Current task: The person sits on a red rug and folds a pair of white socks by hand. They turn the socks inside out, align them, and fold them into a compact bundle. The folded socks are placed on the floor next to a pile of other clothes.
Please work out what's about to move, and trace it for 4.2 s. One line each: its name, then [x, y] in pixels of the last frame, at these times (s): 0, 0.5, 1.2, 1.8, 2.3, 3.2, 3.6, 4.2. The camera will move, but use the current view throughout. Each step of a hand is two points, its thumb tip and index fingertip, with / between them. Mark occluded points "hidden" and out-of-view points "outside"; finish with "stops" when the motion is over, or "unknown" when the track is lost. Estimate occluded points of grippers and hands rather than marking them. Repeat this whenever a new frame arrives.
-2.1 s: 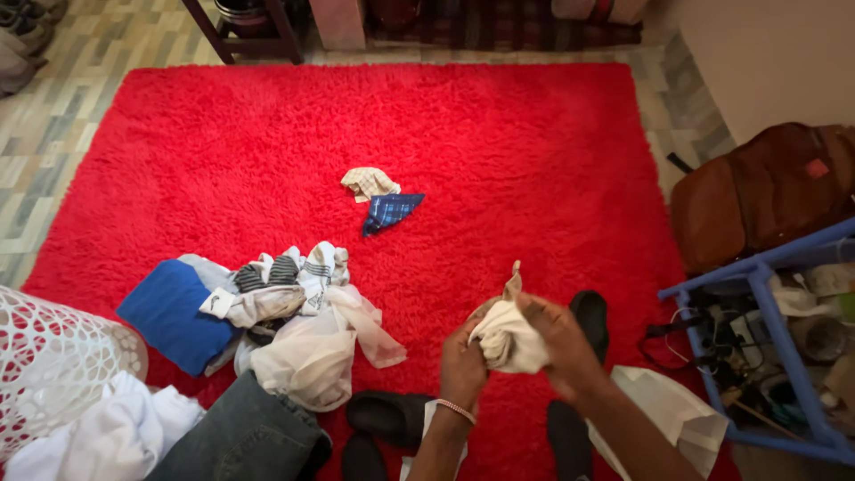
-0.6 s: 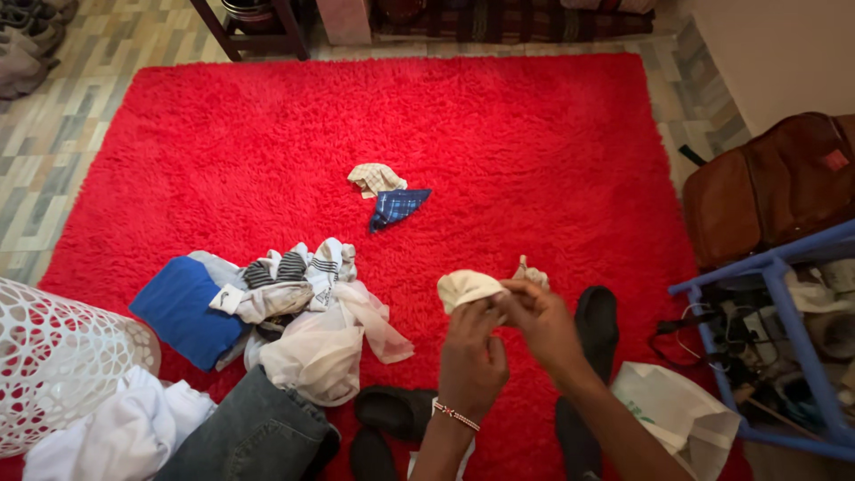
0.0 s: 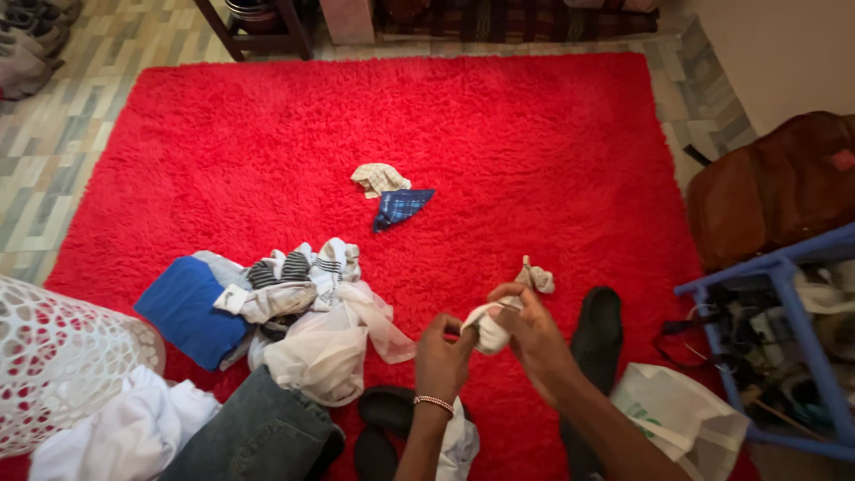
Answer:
white sock with black swoosh: [492, 325] [482, 325] [490, 334] [506, 332] [494, 308] [578, 286] [505, 290] [431, 281]
left hand: [473, 326]/[463, 331] [460, 315]/[473, 315] [480, 331]/[470, 317] [495, 342]/[513, 330] [470, 308]/[483, 321] [436, 302]/[446, 306] [442, 307]/[489, 308] [424, 292]/[468, 268]
right hand: [496, 309]/[494, 294] [497, 316]/[496, 292] [489, 326]/[507, 304] [517, 293]/[503, 297] [526, 279]/[521, 283] [576, 265]/[582, 263] [569, 264]/[577, 267] [485, 320]/[483, 299]

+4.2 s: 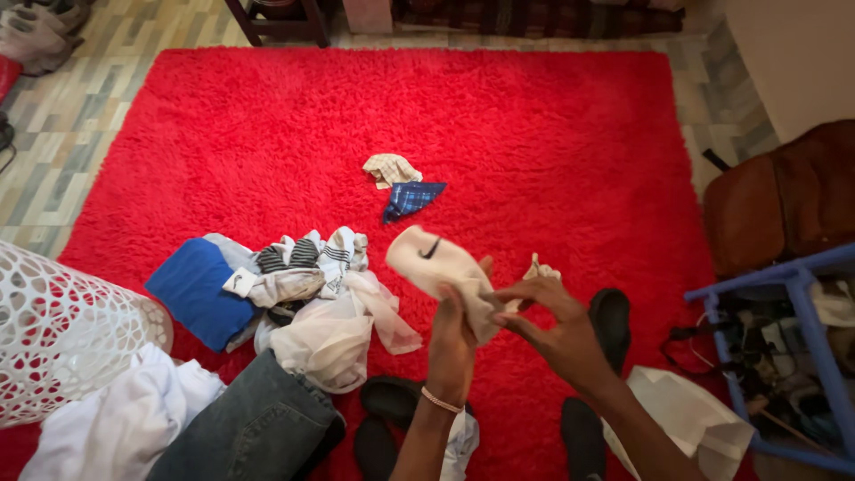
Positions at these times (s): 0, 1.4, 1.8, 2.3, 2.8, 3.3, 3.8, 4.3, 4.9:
white sock with black swoosh: [448, 274] [514, 308] [546, 315] [572, 296] [517, 298] [478, 343] stops
white sock with black swoosh: [548, 274] [548, 274] [548, 274] [548, 274] [548, 274] [548, 274] [548, 274] [554, 268] [520, 314]
left hand: [441, 284]/[485, 262] [507, 306]/[499, 300] [547, 358]/[536, 327] [496, 317]/[499, 325] [424, 283]/[432, 298] [463, 320]/[459, 299] [515, 392]/[515, 356] [506, 353]/[508, 334] [527, 322]/[521, 290]
right hand: [501, 315]/[500, 294] [553, 283]/[560, 280] [560, 274]/[564, 260] [642, 248]/[655, 242] [602, 260]/[610, 249] [584, 316]/[590, 296] [546, 307]/[534, 278] [547, 285]/[550, 270] [541, 313]/[533, 300]

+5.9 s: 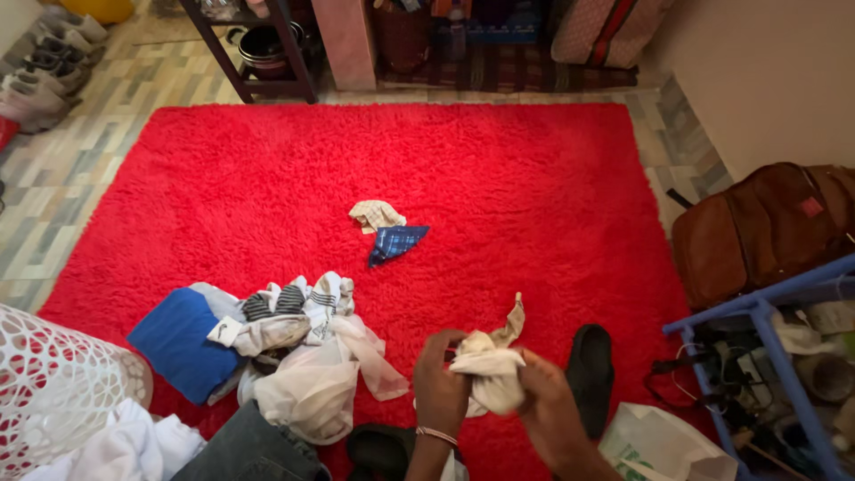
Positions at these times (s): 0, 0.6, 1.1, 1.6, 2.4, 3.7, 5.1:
white sock with black swoosh: [490, 370] [513, 399] [489, 343] [488, 317] [496, 343] [479, 335] [494, 335]
left hand: [467, 356]/[466, 335] [490, 399]/[517, 391] [472, 352]/[481, 357] [369, 316]/[376, 333] [499, 359]/[504, 346] [462, 332]/[475, 335] [483, 343]/[475, 309]
right hand: [518, 360]/[494, 357] [494, 356]/[478, 356] [553, 314]/[538, 312] [618, 300]/[611, 297] [521, 336]/[515, 324] [489, 354]/[486, 338] [529, 330]/[526, 324]

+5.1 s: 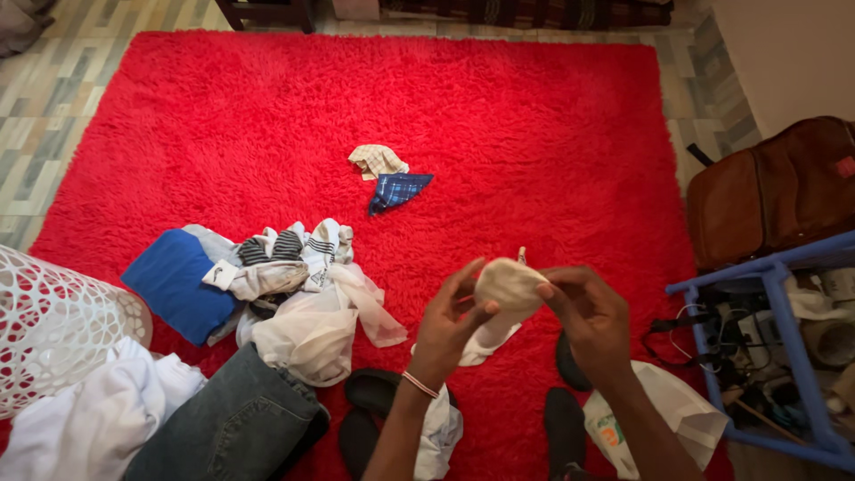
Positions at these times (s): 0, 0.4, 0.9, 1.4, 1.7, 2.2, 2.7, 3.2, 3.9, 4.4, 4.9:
white sock with black swoosh: [508, 294] [499, 318] [490, 314] [509, 295] [531, 285] [455, 297] [418, 276] [437, 260] [500, 306] [498, 290] [507, 314]
left hand: [496, 302]/[486, 265] [482, 294]/[485, 296] [475, 290]/[479, 287] [463, 278]/[464, 261] [502, 307]/[486, 265] [432, 276]/[458, 272] [372, 267]/[390, 246] [358, 272]/[358, 257] [404, 285]/[417, 281] [405, 296]/[409, 285] [495, 347]/[484, 288]
right hand: [547, 290]/[543, 284] [538, 285]/[534, 280] [527, 291]/[522, 295] [535, 284]/[533, 280] [545, 280]/[551, 280] [489, 323]/[507, 268] [493, 312]/[493, 302] [552, 274]/[548, 261] [581, 250]/[579, 240] [582, 256]/[590, 241] [519, 277]/[530, 269]

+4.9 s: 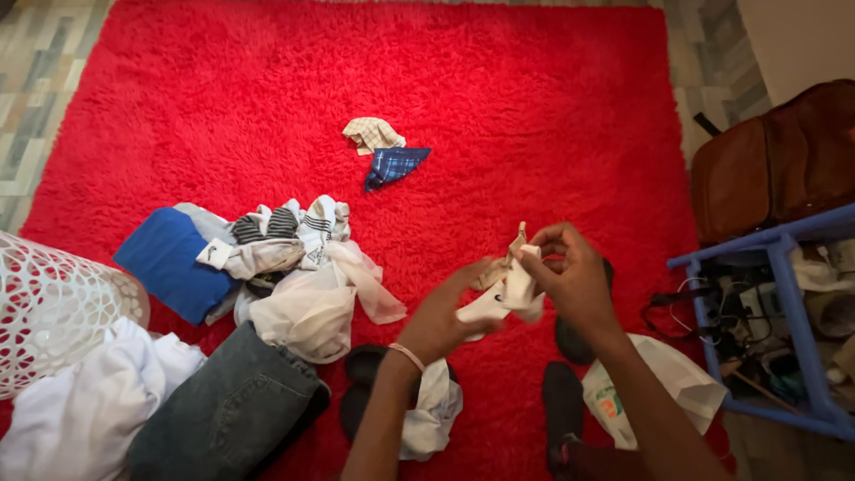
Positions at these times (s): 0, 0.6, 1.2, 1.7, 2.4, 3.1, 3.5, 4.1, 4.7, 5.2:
white sock with black swoosh: [472, 331] [472, 331] [472, 331] [472, 331] [472, 331] [472, 331] [472, 331] [472, 331] [472, 331] [461, 281]
white sock with black swoosh: [509, 291] [451, 283] [475, 296] [504, 279] [514, 272] [512, 289] [525, 248] [487, 273] [423, 273] [426, 257]
left hand: [497, 325]/[486, 265] [440, 255]/[444, 282] [439, 262]/[454, 256] [452, 262]/[471, 292] [483, 273]/[506, 291] [529, 351]/[537, 335] [517, 319]/[512, 277] [477, 271]/[477, 260] [410, 262]/[415, 259] [414, 263]/[412, 257]
right hand: [522, 253]/[533, 245] [500, 296]/[487, 278] [493, 282]/[487, 286] [523, 243]/[515, 250] [535, 233]/[529, 238] [532, 246]/[510, 239] [538, 244]/[527, 227] [513, 262]/[508, 244] [521, 315]/[502, 297] [494, 305]/[488, 283]

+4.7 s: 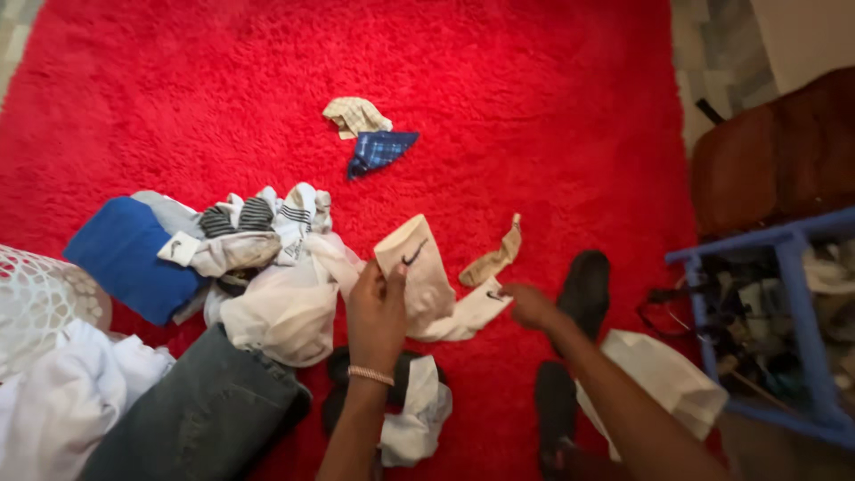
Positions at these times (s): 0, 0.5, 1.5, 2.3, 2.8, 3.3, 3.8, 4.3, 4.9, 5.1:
white sock with black swoosh: [469, 314] [469, 298] [519, 334] [529, 317] [541, 300] [538, 300] [530, 307] [512, 300] [535, 304] [527, 312]
white sock with black swoosh: [417, 274] [421, 258] [461, 264] [468, 264] [492, 258] [469, 263] [484, 261] [478, 263] [490, 269] [490, 271]
left hand: [403, 262]/[407, 258] [408, 264]/[405, 257] [452, 268]/[450, 256] [450, 261]/[452, 225] [500, 297]/[499, 264] [462, 269]/[472, 247] [491, 293]/[491, 248] [481, 284]/[487, 257] [509, 309]/[503, 249] [507, 309]/[504, 253]
right hand: [514, 309]/[495, 290] [486, 298]/[480, 274] [550, 291]/[554, 281] [550, 280]/[546, 258] [527, 288]/[521, 264] [544, 279]/[549, 271] [535, 280]/[538, 260] [507, 300]/[504, 278] [517, 289]/[518, 277] [520, 292]/[515, 292]

